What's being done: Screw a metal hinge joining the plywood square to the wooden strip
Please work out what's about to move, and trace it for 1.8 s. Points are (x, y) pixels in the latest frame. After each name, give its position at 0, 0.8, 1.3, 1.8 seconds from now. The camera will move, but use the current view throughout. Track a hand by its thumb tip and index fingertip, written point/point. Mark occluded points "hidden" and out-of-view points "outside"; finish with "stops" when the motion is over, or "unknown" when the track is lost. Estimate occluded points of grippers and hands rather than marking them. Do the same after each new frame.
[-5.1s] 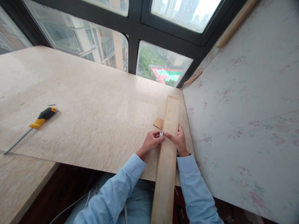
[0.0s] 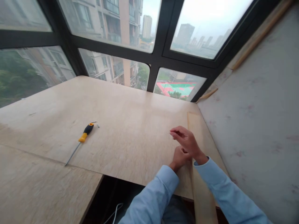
small metal screw: (170, 133) (199, 148) (196, 149) (194, 149)
right hand: (172, 134)/(171, 133) (202, 149)/(198, 145) (199, 150)/(194, 146) (198, 150)/(191, 148)

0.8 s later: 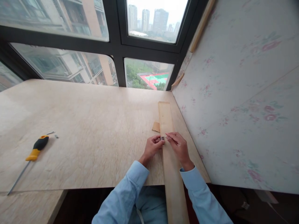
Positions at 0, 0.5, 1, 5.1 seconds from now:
yellow and black screwdriver: (33, 155) (33, 155) (33, 155) (56, 151)
right hand: (168, 137)/(165, 134) (166, 138)/(162, 136) (166, 139)/(160, 138) (55, 155)/(53, 152)

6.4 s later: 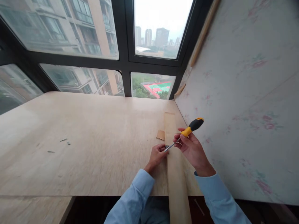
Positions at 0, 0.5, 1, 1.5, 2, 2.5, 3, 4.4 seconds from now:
yellow and black screwdriver: (186, 132) (193, 139) (187, 141) (184, 141) (181, 140) (181, 141) (182, 142) (183, 143)
right hand: (181, 135)/(179, 129) (187, 141)/(187, 136) (181, 144)/(180, 138) (178, 144)/(179, 138) (182, 141)/(185, 129) (181, 142)/(189, 127) (181, 142)/(192, 125) (183, 141)/(194, 134)

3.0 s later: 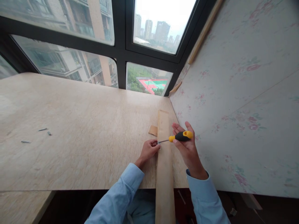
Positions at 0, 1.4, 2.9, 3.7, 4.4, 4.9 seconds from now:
yellow and black screwdriver: (174, 138) (174, 139) (171, 139) (171, 136) (169, 137) (168, 136)
right hand: (173, 138)/(185, 122) (175, 137)/(186, 131) (171, 137)/(181, 130) (175, 133)/(184, 122) (174, 139)/(179, 125) (171, 138)/(175, 131)

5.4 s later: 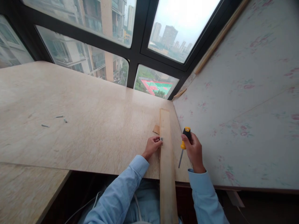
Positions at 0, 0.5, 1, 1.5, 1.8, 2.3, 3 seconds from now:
yellow and black screwdriver: (184, 144) (177, 148) (176, 142) (177, 144) (176, 146) stops
long wooden strip: (167, 163) (167, 163) (164, 144) (164, 147) (166, 154) (166, 155) (165, 157)
right hand: (183, 135)/(183, 135) (174, 140)/(175, 142) (172, 142)/(173, 142) (171, 144)/(174, 143) (171, 146)/(172, 144) (173, 147)/(174, 143) (173, 146)/(175, 143)

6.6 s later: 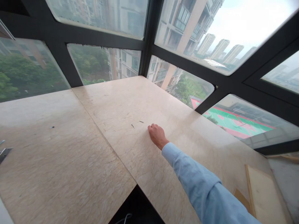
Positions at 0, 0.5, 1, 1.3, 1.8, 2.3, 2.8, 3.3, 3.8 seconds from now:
small metal screw: hidden (166, 143) (267, 220) outside outside outside outside outside outside
right hand: (152, 130)/(150, 132) (172, 149)/(166, 144) outside/(265, 219) outside outside outside outside outside outside

